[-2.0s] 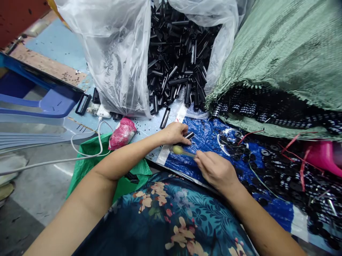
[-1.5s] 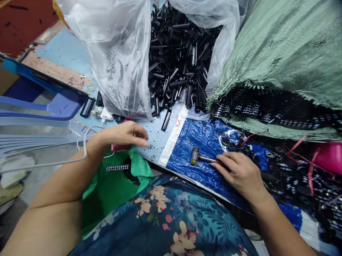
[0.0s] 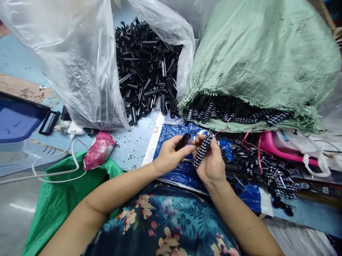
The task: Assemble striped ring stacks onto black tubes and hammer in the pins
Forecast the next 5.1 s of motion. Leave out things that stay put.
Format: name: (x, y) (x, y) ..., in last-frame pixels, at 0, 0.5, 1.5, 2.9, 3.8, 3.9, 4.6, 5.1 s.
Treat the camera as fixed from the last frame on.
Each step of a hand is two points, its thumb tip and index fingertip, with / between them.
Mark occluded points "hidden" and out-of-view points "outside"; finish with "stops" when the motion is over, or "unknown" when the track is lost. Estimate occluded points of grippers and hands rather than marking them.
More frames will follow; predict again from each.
small hammer with yellow tip and black grip: (201, 162) (201, 162) (199, 156) (201, 163) stops
black plastic tube: (183, 142) (181, 140) (166, 142) hidden hidden hidden hidden hidden
striped ring stack: (202, 151) (188, 150) (166, 145) hidden hidden hidden hidden hidden
black plastic tube: hidden hidden hidden hidden (124, 102) (141, 118) (187, 146) (186, 150)
striped ring stack: hidden hidden hidden hidden (224, 144) (217, 147) (196, 144) (189, 154)
left hand: (195, 148)/(189, 146) (185, 140)/(185, 149) (169, 147)/(167, 144) (138, 112)/(133, 115) (130, 107)/(130, 105) (143, 115)/(143, 111) (201, 155)/(193, 154) (190, 143)/(191, 150)
right hand: (212, 138)/(197, 137) (183, 164)/(198, 140) (200, 160)/(198, 155) (213, 129)/(214, 127) (235, 138)/(222, 134) (230, 135)/(214, 135) (204, 148)/(203, 131) (184, 167)/(201, 147)

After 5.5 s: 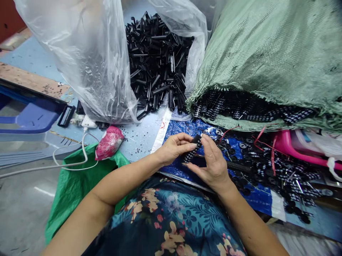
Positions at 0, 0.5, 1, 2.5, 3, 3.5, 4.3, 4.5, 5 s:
small hammer with yellow tip and black grip: (202, 161) (211, 147) (186, 156) (203, 154) (203, 154) (203, 154) (203, 154) (203, 154) (207, 147)
black plastic tube: (192, 144) (175, 137) (176, 138) hidden hidden hidden hidden hidden hidden
striped ring stack: (192, 152) (175, 140) hidden hidden hidden hidden hidden hidden hidden
black plastic tube: (143, 114) (143, 114) (143, 114) (172, 124) (184, 135) (189, 141) (189, 145) (188, 146) (172, 140)
striped ring stack: hidden hidden hidden (217, 141) (211, 148) (196, 144) (190, 152) (189, 153) (172, 143)
left hand: (196, 146)/(194, 143) (179, 145)/(174, 141) (179, 145)/(173, 139) (174, 130)/(171, 125) (192, 141)/(188, 139) (198, 143)/(193, 148) (195, 143)/(193, 145) (193, 146)/(191, 145) (176, 147)/(170, 143)
right hand: (188, 162)/(205, 141) (211, 154)/(207, 147) (191, 159)/(187, 153) (226, 127)/(212, 129) (225, 131)/(207, 131) (190, 160)/(208, 135) (186, 164)/(201, 142) (186, 165)/(202, 141) (204, 150)/(201, 147)

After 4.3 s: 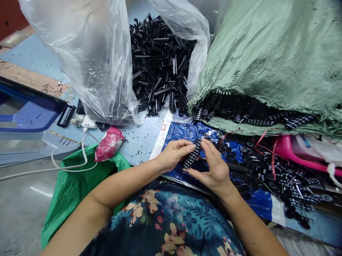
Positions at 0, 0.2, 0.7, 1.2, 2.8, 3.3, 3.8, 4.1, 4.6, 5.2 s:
small hammer with yellow tip and black grip: (204, 160) (204, 160) (209, 151) (180, 164) (216, 164) stops
black plastic tube: (192, 148) (191, 149) (173, 142) (173, 142) hidden hidden hidden hidden hidden hidden
striped ring stack: (192, 156) (191, 156) (173, 145) hidden hidden hidden hidden hidden hidden hidden
left hand: (198, 147)/(195, 148) (195, 149)/(193, 148) (177, 150)/(171, 146) (177, 149)/(172, 143) (176, 146)/(171, 149) (173, 150)/(171, 150) (177, 150)/(172, 152) (177, 150)/(172, 151) (176, 150)/(171, 152) (174, 153)/(172, 155)
right hand: (187, 167)/(203, 145) (187, 168)/(205, 144) (205, 154)/(203, 150) (182, 165)/(180, 161) (264, 167)/(278, 155) unknown

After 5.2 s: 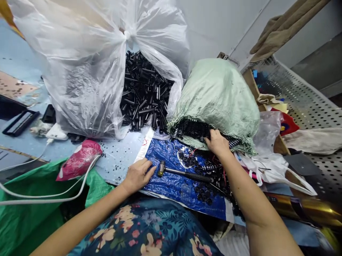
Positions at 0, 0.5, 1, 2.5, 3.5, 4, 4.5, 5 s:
striped ring stack: hidden hidden hidden (184, 168) (183, 166) (175, 169) (184, 170) (192, 168)
left hand: (155, 167)/(152, 169) (156, 166)/(152, 168) (180, 180)/(182, 168) (183, 169)/(180, 171) (183, 168)/(180, 172) (180, 165)/(177, 167) (157, 124)/(156, 121) (146, 112)/(142, 111)
right hand: (205, 138)/(209, 132) (205, 138)/(208, 132) (189, 170)/(179, 167) (185, 168)/(181, 163) (188, 163)/(183, 160) (177, 174)/(181, 159) (176, 181)/(186, 159) (197, 181)/(189, 162)

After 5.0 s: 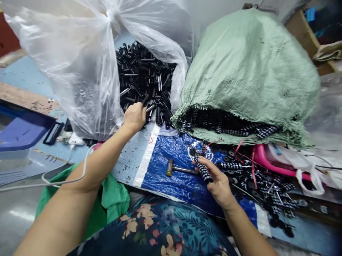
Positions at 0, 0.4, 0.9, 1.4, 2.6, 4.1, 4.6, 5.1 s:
striped ring stack: (203, 169) (200, 173) (193, 169) (190, 178) (164, 159) hidden hidden hidden
black plastic tube: (150, 108) (147, 111) (168, 153) (162, 136) (165, 156) hidden hidden hidden
black plastic tube: hidden hidden hidden hidden hidden (145, 113) (154, 138) (166, 158)
striped ring stack: hidden hidden hidden hidden hidden (230, 132) (232, 135) (196, 173)
left hand: (148, 108)/(145, 107) (148, 112)/(148, 111) (162, 149)/(165, 147) (163, 139)/(162, 140) (166, 163)/(162, 159) (146, 116)/(146, 118) (157, 143)/(150, 145) (171, 155)/(169, 156)
right hand: (209, 187)/(200, 162) (201, 190)/(199, 163) (191, 183)/(192, 158) (185, 191)/(194, 164) (196, 174)/(193, 168) (221, 150)/(219, 146) (232, 142)/(233, 139) (202, 153)/(190, 155)

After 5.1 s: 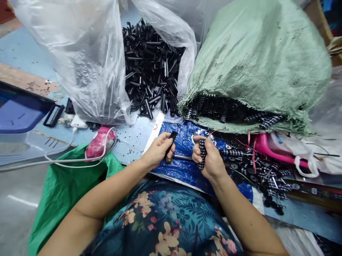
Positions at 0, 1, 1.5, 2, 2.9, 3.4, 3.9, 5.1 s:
small hammer with yellow tip and black grip: (192, 159) (192, 159) (192, 159) (193, 159) (184, 164) (192, 162) stops
black plastic tube: (171, 141) (180, 147) (178, 149) (163, 141) (150, 153) hidden hidden hidden
striped ring stack: (202, 154) (183, 151) (179, 154) (162, 143) (148, 156) hidden hidden hidden
striped ring stack: hidden hidden hidden hidden hidden hidden (227, 111) (193, 140)
left hand: (177, 138)/(174, 139) (185, 143)/(186, 147) (183, 147)/(183, 148) (167, 145)/(166, 142) (144, 161)/(142, 156) (151, 113)/(145, 116) unknown
right hand: (208, 135)/(195, 139) (177, 165)/(193, 144) (175, 166)/(187, 144) (192, 160)/(191, 155) (181, 167)/(177, 162) (199, 142)/(199, 140) (222, 120)/(229, 114) (200, 139)/(191, 133)

